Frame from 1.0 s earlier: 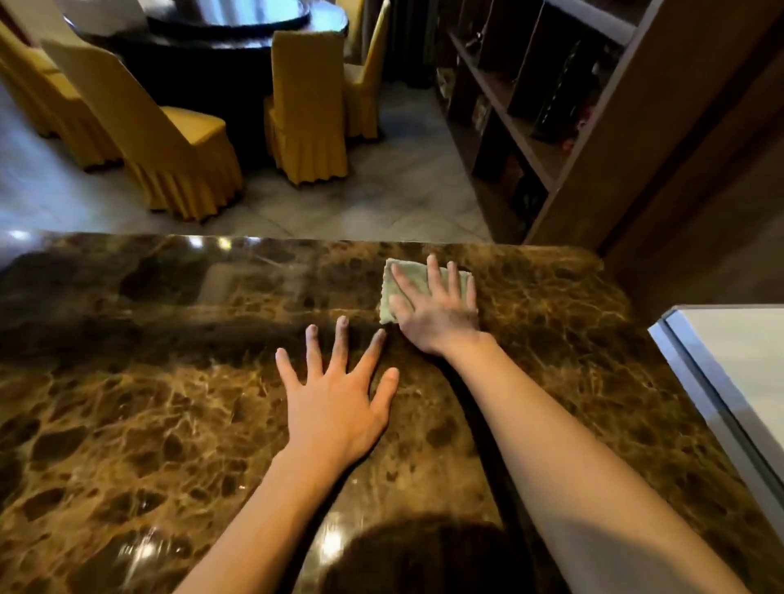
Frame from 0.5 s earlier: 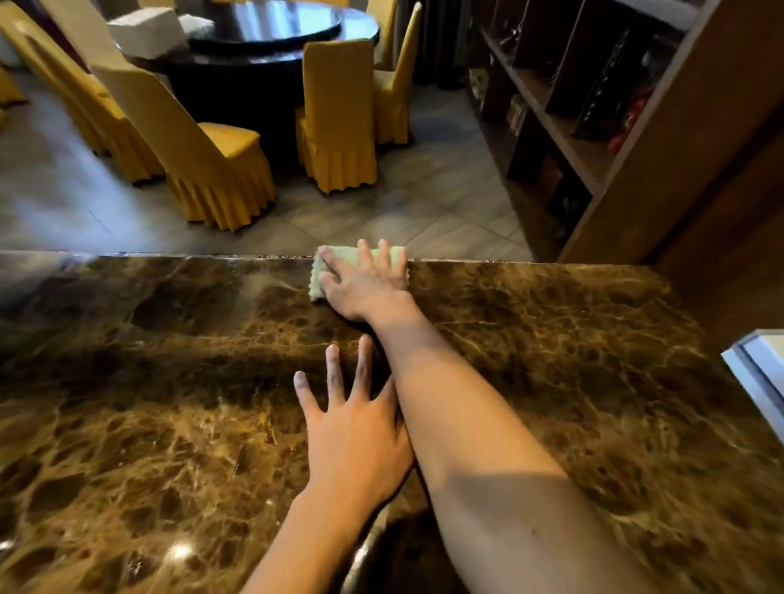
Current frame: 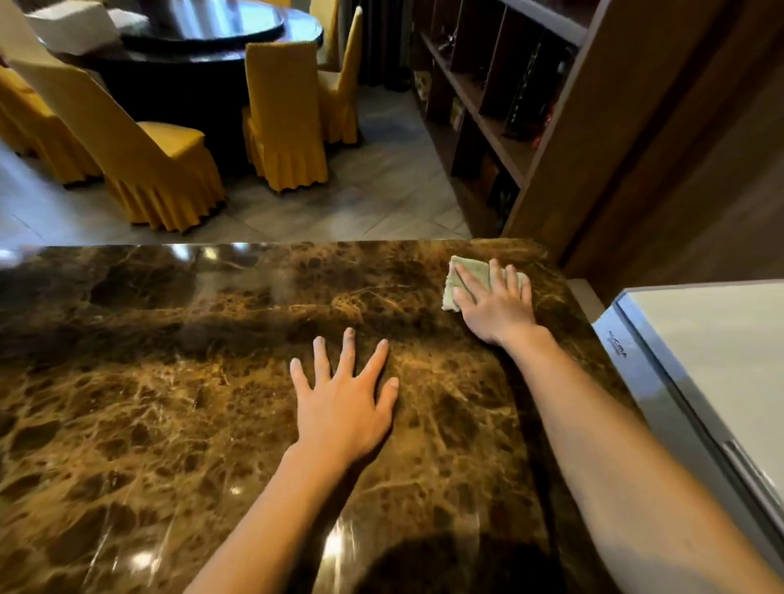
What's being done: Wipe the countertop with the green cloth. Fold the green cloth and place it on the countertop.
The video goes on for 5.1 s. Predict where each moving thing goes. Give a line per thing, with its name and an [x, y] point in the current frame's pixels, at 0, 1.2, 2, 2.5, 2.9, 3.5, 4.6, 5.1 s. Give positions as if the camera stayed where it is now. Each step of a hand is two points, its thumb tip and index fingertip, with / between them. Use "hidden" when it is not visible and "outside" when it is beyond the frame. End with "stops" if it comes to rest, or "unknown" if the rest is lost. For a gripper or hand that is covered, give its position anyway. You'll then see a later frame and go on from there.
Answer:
green cloth: [485, 287] outside [492, 322] [433, 248] [472, 328] outside hidden hidden
left hand: [395, 374]/[383, 334] outside/[483, 534] [432, 380]/[420, 341] [427, 346]/[416, 310] [419, 383]/[408, 342] outside unknown
right hand: [459, 287]/[462, 262] outside [466, 321]/[466, 292] [410, 245]/[408, 226] [446, 328]/[443, 298] outside unknown

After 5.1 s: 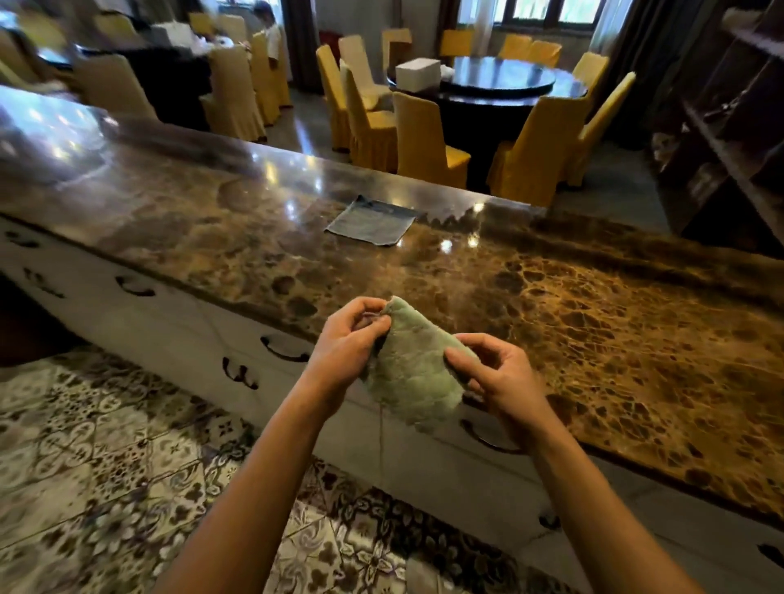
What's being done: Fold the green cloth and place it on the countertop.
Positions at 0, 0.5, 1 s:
green cloth: [415, 364] [341, 281] [340, 261]
left hand: [387, 317]/[397, 311] [319, 254]/[319, 246] [325, 256]/[329, 245]
right hand: [448, 353]/[443, 343] [367, 282]/[368, 253] [360, 257]/[359, 252]

